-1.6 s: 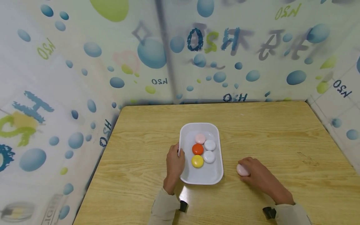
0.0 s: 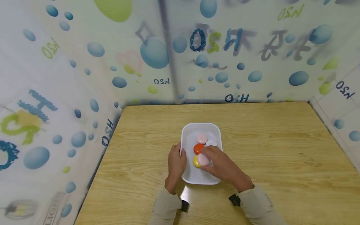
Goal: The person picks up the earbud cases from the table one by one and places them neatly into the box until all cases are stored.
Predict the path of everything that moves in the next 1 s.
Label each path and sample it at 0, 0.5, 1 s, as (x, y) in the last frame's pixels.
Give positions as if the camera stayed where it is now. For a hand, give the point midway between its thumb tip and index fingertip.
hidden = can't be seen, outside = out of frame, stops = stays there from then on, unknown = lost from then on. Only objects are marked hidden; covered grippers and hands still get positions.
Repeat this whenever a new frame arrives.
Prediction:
pale pink earbud case: (203, 159) (194, 168) (193, 171)
right hand: (197, 161) (190, 170) (189, 173)

